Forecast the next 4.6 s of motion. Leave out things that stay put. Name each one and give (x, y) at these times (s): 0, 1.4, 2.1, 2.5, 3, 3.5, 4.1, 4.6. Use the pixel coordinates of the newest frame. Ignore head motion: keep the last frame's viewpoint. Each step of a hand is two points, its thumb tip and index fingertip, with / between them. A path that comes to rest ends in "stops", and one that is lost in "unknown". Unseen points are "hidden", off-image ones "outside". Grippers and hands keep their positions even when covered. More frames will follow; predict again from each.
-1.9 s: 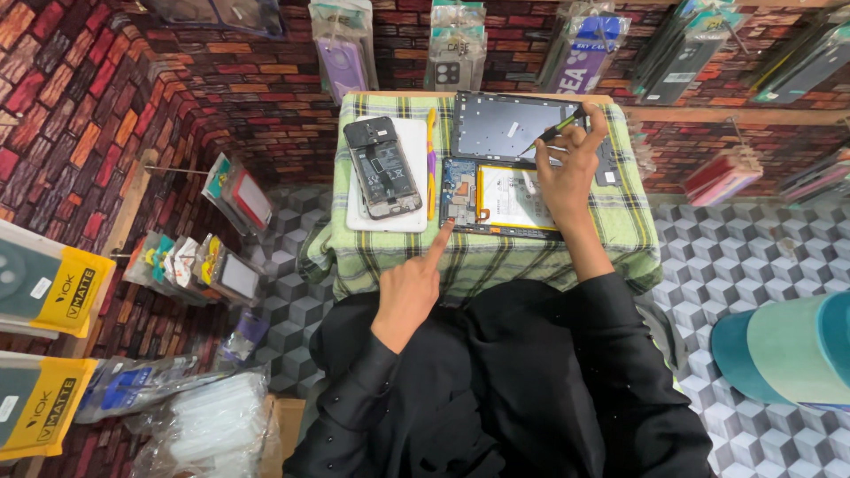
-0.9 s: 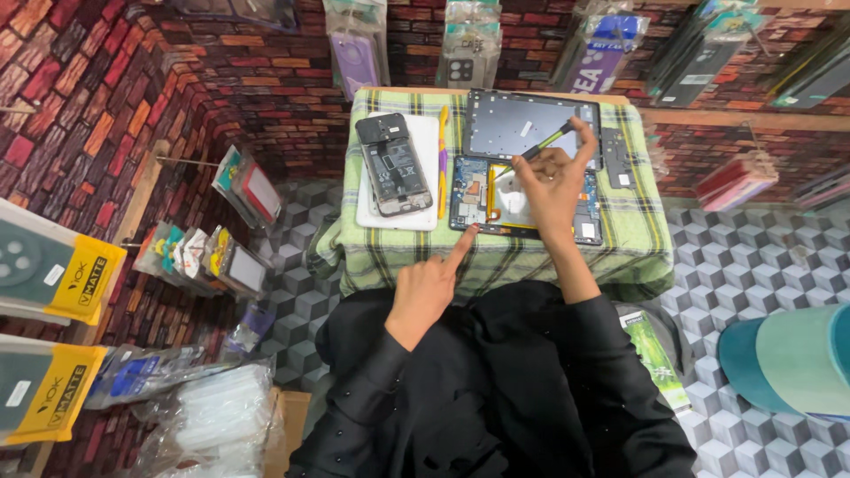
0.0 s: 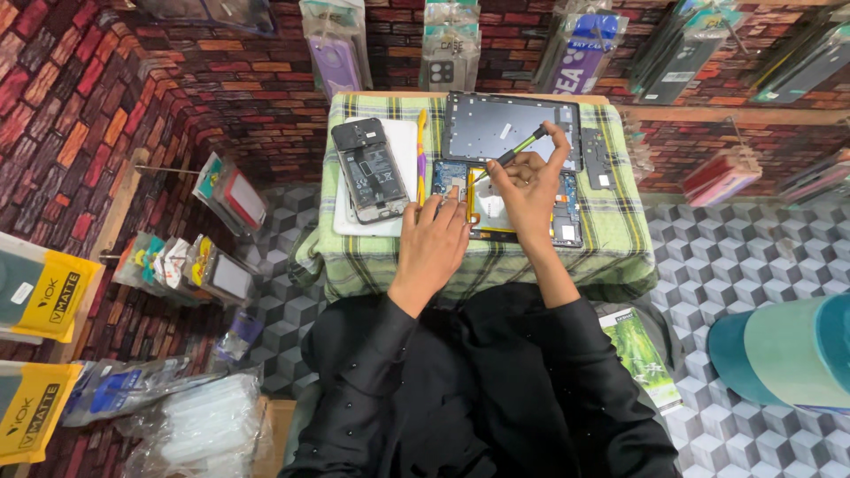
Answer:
green and black precision screwdriver: (515, 150) (513, 153) (512, 152) (511, 153) (504, 156) (496, 157) (500, 157) (506, 157)
right hand: (491, 166)/(546, 126) (491, 165)/(545, 125) (490, 166)/(543, 124) (490, 166)/(541, 125) (485, 171)/(531, 125) (486, 174)/(518, 129) (490, 172)/(527, 126) (495, 171)/(537, 126)

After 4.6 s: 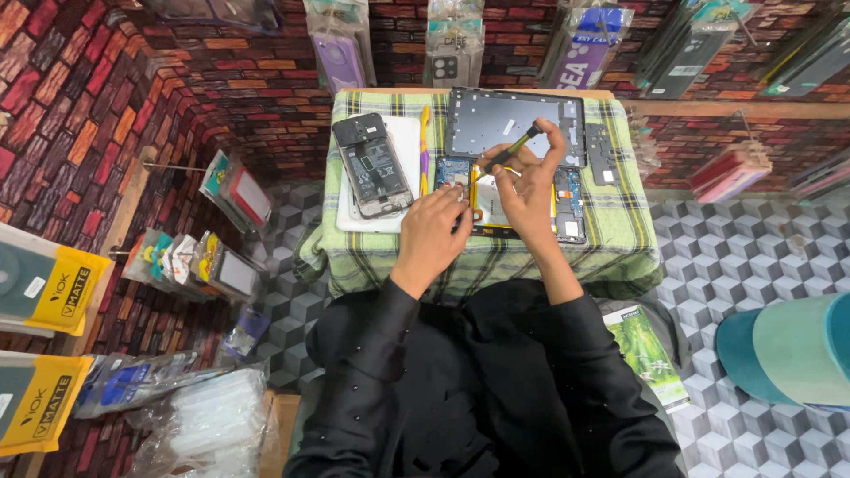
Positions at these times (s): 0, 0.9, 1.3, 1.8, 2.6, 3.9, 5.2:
green and black precision screwdriver: (507, 153) (513, 154) (514, 155) (512, 154) (502, 154) (478, 149) (487, 161)
right hand: (497, 167)/(539, 121) (499, 170)/(544, 124) (500, 169)/(548, 124) (499, 169)/(545, 124) (492, 168)/(532, 122) (474, 158)/(493, 121) (474, 169)/(506, 140)

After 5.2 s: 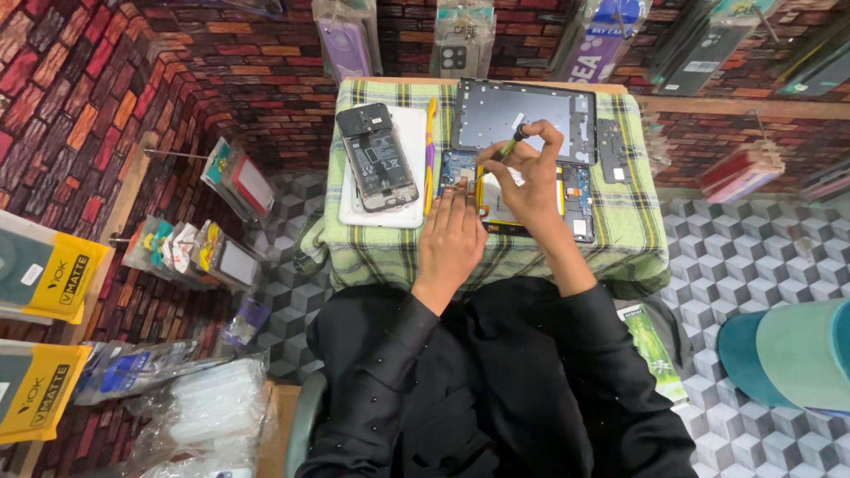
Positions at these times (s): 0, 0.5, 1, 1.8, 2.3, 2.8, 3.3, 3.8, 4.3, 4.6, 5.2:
green and black precision screwdriver: (501, 155) (504, 149) (504, 144) (558, 133) (570, 135) (573, 139) (527, 138) (491, 160) stops
left hand: (476, 218)/(467, 194) (479, 223)/(471, 200) (461, 252)/(461, 218) (436, 259)/(454, 223) (437, 262)/(455, 223) (439, 259)/(456, 226) (440, 261)/(454, 224) (444, 261)/(455, 225) (444, 262)/(455, 224) (447, 258)/(455, 216) (460, 263)/(461, 215)
right hand: (487, 163)/(521, 134) (493, 157)/(526, 119) (490, 160)/(528, 110) (543, 137)/(611, 109) (557, 136)/(617, 122) (560, 141)/(619, 128) (528, 150)/(564, 105) (491, 177)/(512, 118) (489, 178)/(510, 119) (486, 179)/(506, 120) (491, 174)/(513, 116)

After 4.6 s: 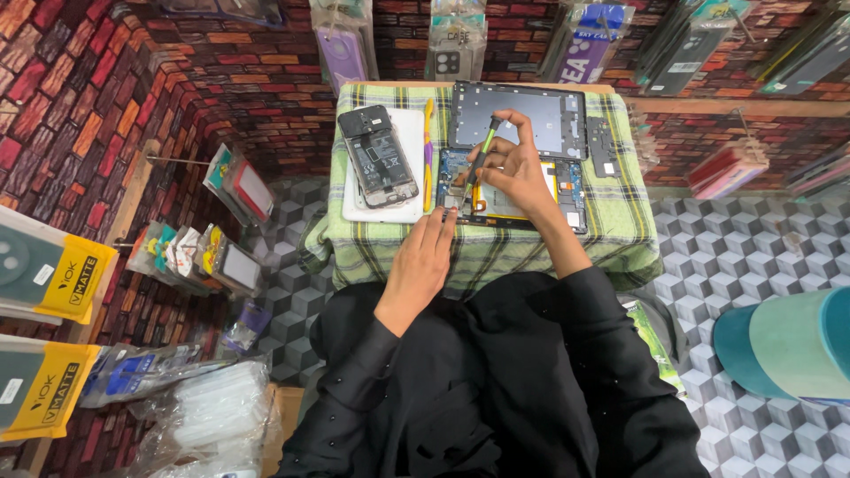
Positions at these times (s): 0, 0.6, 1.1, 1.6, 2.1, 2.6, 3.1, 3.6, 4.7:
green and black precision screwdriver: (481, 157) (486, 154) (485, 154) (478, 161) (470, 166) (472, 169) (473, 166) (461, 171) (490, 165)
right hand: (479, 173)/(497, 116) (483, 168)/(503, 112) (482, 171)/(502, 116) (473, 181)/(486, 127) (473, 169)/(483, 136) (458, 180)/(485, 138) (468, 174)/(485, 136) (461, 181)/(470, 137) (469, 180)/(508, 134)

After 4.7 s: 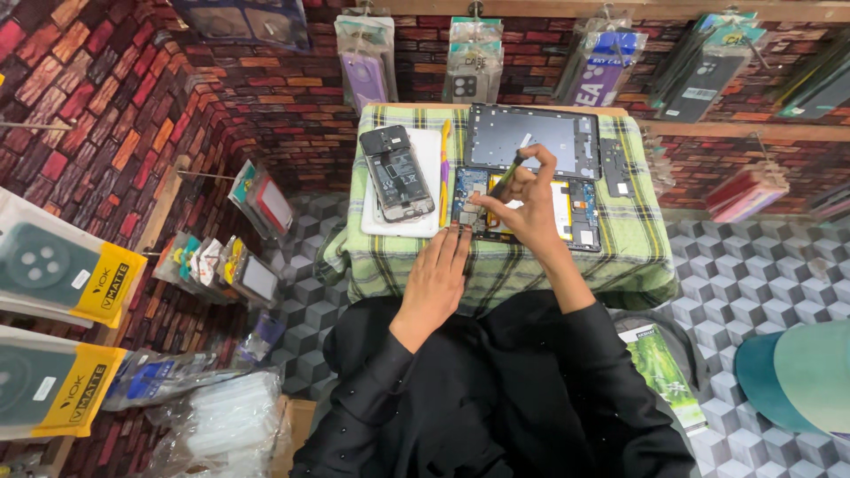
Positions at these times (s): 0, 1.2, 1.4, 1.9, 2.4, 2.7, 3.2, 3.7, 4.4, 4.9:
green and black precision screwdriver: (503, 185) (602, 157) (603, 154) (499, 191) stops
right hand: (483, 199)/(522, 155) (586, 161)/(646, 143) (585, 155)/(644, 138) (499, 204)/(516, 151) stops

